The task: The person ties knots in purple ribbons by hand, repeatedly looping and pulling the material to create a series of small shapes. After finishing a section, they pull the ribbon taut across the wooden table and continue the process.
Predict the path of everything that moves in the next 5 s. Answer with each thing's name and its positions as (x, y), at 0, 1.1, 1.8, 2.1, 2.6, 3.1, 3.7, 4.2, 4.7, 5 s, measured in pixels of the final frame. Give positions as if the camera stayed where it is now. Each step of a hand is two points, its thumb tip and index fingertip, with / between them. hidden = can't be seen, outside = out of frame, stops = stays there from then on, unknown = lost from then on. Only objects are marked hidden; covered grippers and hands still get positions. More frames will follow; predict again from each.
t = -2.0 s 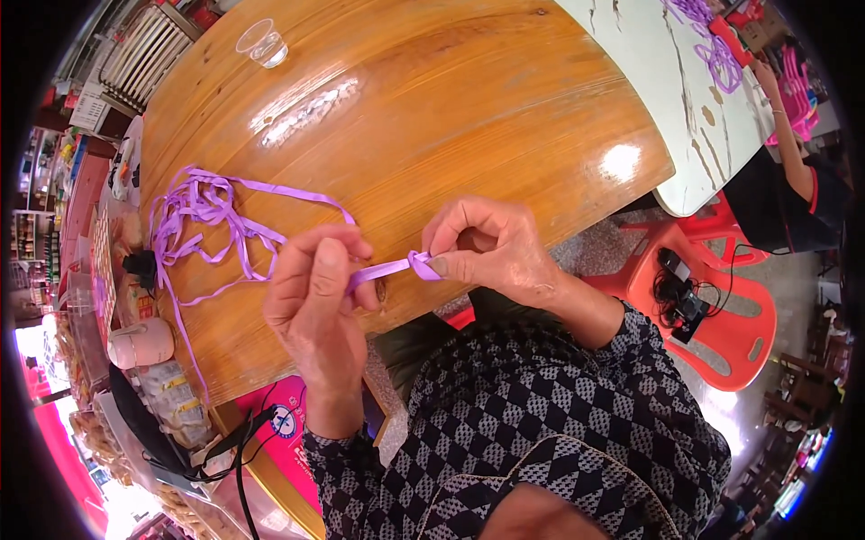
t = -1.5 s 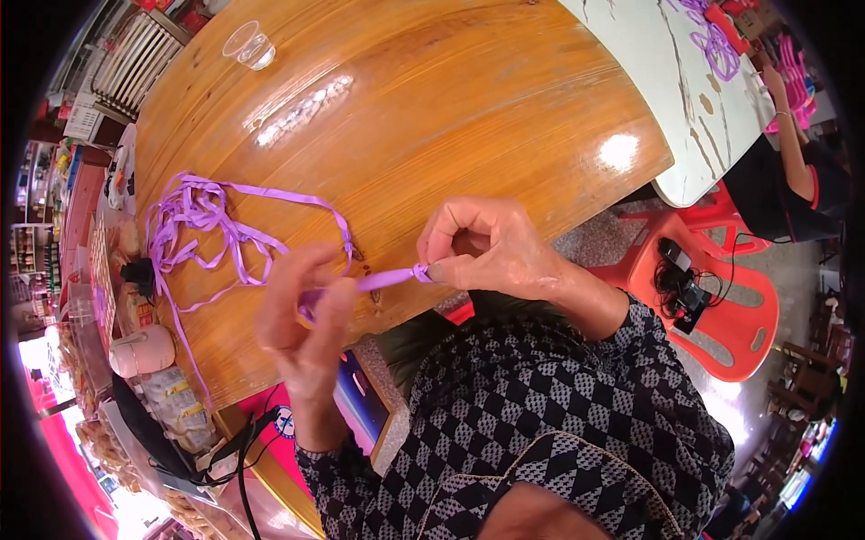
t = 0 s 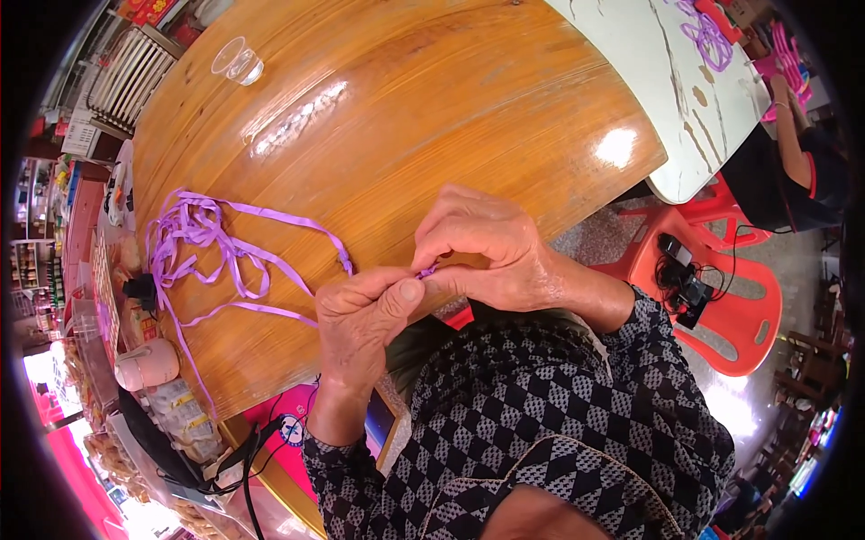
purple ribbon: (424, 273) (392, 281) (391, 286) (396, 286) (320, 328) (393, 277) (381, 300) (354, 279) (361, 212) (384, 208)
left hand: (415, 283)/(416, 276) (413, 288)/(411, 279) (411, 279)/(406, 276) (417, 279)/(411, 278) (414, 270)/(415, 268) (391, 297)/(387, 287) (377, 278)/(383, 273) (338, 287)/(342, 293) (195, 336)/(204, 341) (182, 349)/(191, 357)
right hand: (431, 285)/(422, 264) (440, 279)/(437, 268) (437, 273)/(431, 262) (444, 262)/(440, 263) (441, 265)/(436, 253) (552, 167)/(548, 165) (401, 291)/(370, 271) (478, 216)/(474, 203) (602, 98)/(600, 91) (623, 94)/(619, 84)

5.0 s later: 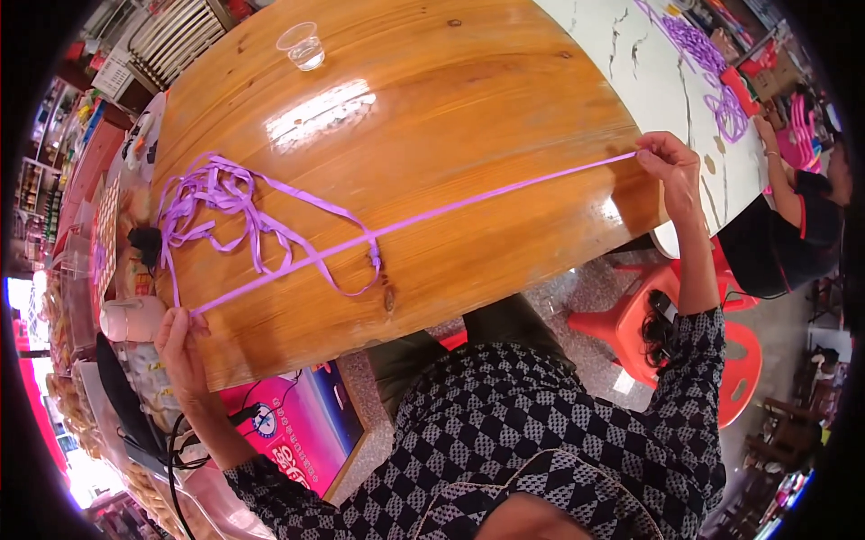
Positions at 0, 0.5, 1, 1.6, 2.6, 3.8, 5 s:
purple ribbon: (426, 216) (407, 213) (409, 225) (437, 215) (437, 214) (438, 214) (431, 202)
left hand: (180, 311)/(187, 322) (162, 310)/(168, 311) (248, 288)/(250, 264) (414, 288)/(417, 267) (427, 295)/(419, 286) (438, 303)/(424, 297) (420, 289)/(419, 280)
right hand: (643, 154)/(640, 146) (648, 143)/(641, 140) (562, 169)/(551, 140) (452, 276)/(448, 258) (444, 289)/(444, 275) (449, 305)/(453, 286) (441, 292)/(448, 275)

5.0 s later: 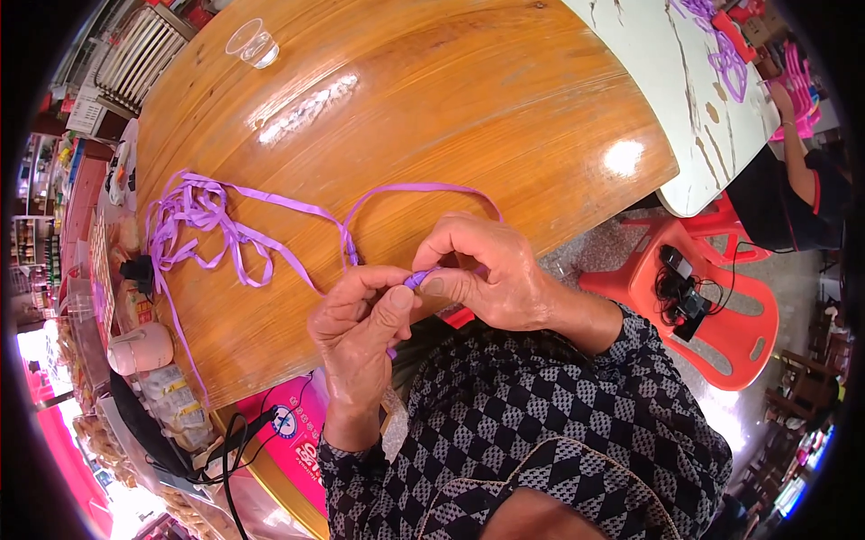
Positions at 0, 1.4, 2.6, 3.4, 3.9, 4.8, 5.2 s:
purple ribbon: (399, 188) (394, 191) (528, 122) (413, 123) stops
purple ribbon: (291, 204) (291, 204) (291, 204) (297, 305) (317, 214) (334, 223) (398, 286)
left hand: (399, 285)/(398, 275) (396, 275)/(402, 274) (348, 264)/(332, 251) (248, 282)/(239, 273) (227, 244)/(213, 242) (319, 264)/(340, 234) (431, 297)/(422, 265)
right hand: (423, 286)/(427, 266) (427, 276)/(432, 264) outside (409, 199)/(404, 194) (425, 227)/(423, 231) (465, 222)/(464, 219) (440, 262)/(421, 254)

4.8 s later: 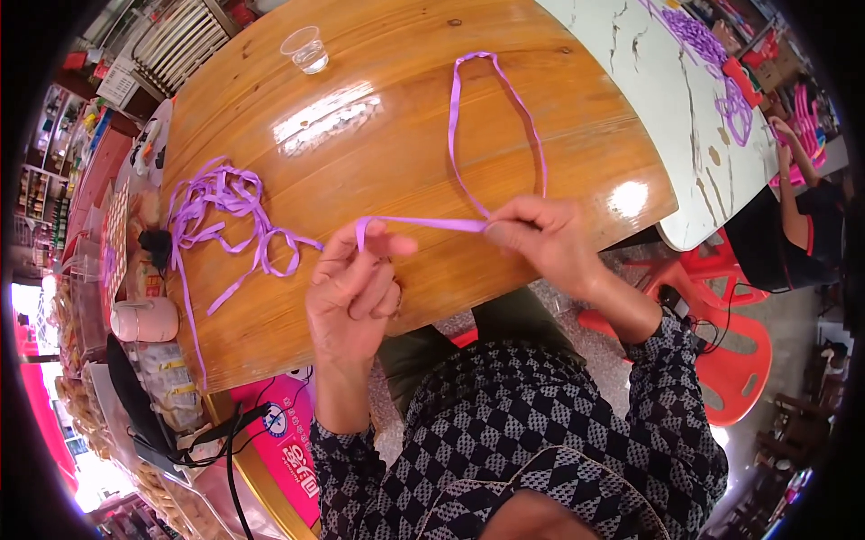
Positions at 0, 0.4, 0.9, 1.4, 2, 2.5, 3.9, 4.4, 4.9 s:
purple ribbon: (372, 221) (423, 284) (421, 277) (428, 290) (432, 282) (430, 290) (432, 284) (410, 340) (411, 339)
left hand: (359, 252)/(380, 229) (453, 296)/(447, 268) (429, 274)/(418, 260) (419, 287)/(424, 287) (424, 281)/(428, 282) (409, 267)/(413, 258) (434, 289)/(432, 276) (426, 276)/(431, 273) (432, 274)/(437, 272)
right hand: (488, 235)/(487, 233) (464, 265)/(452, 254) (442, 260)/(438, 255) (443, 286)/(441, 259) (454, 279)/(448, 273) (454, 284)/(454, 278) (457, 277)/(465, 272) (462, 272)/(467, 270) (456, 279)/(447, 248)

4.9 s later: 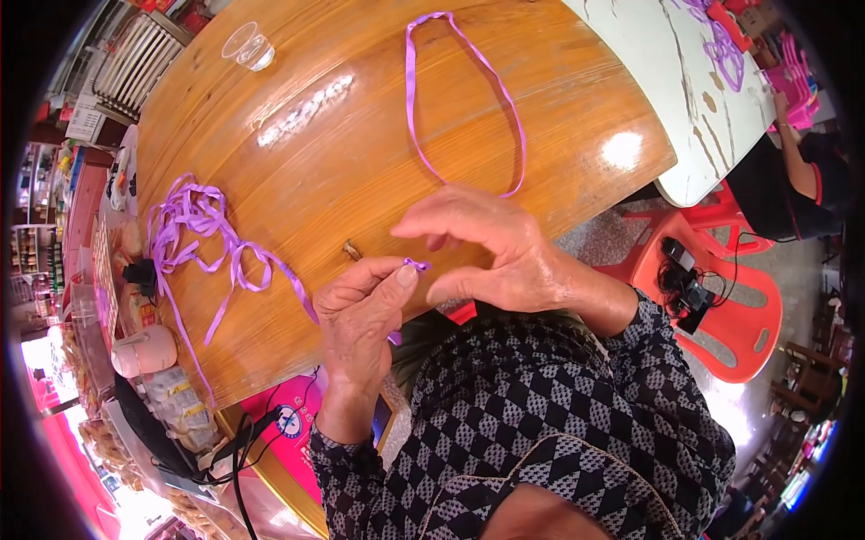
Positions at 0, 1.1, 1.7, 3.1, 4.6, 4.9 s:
purple ribbon: (411, 119) (352, 179) (407, 208) (300, 129) stops
purple ribbon: (393, 337) (309, 338) (298, 336) (291, 335) (283, 297) (285, 316)
left hand: (404, 267)/(410, 263) (404, 267)/(407, 258) (372, 259)/(377, 256) (392, 285)/(399, 289) (373, 301)/(365, 303) (396, 301)/(388, 301)
right hand: (430, 271)/(413, 239) (418, 277)/(413, 263) (338, 112)/(333, 113) (409, 296)/(394, 274) (469, 286)/(457, 240) (422, 315)/(421, 295)

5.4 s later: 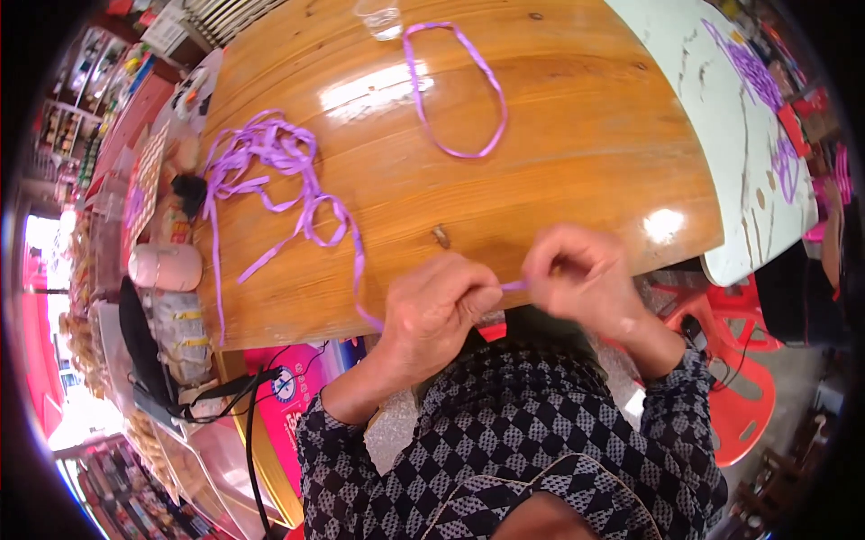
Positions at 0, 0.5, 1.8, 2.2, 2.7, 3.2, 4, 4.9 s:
purple ribbon: (359, 277) (416, 240) (476, 230) (451, 252) (470, 266) (452, 263) (473, 258) (408, 267)
left hand: (482, 289)/(479, 279) (289, 243)/(285, 227) (412, 259)/(420, 273) (471, 270)/(466, 218) (469, 260)/(459, 248) (447, 261)/(454, 263) (463, 259)/(472, 258) (325, 240)/(342, 225)
right hand: (535, 285)/(542, 276) (583, 115)/(586, 115) (535, 184)/(534, 186) (507, 276)/(491, 254) (479, 238)/(477, 244) (466, 275)/(474, 257) (490, 264)/(492, 248) (481, 292)/(481, 287)

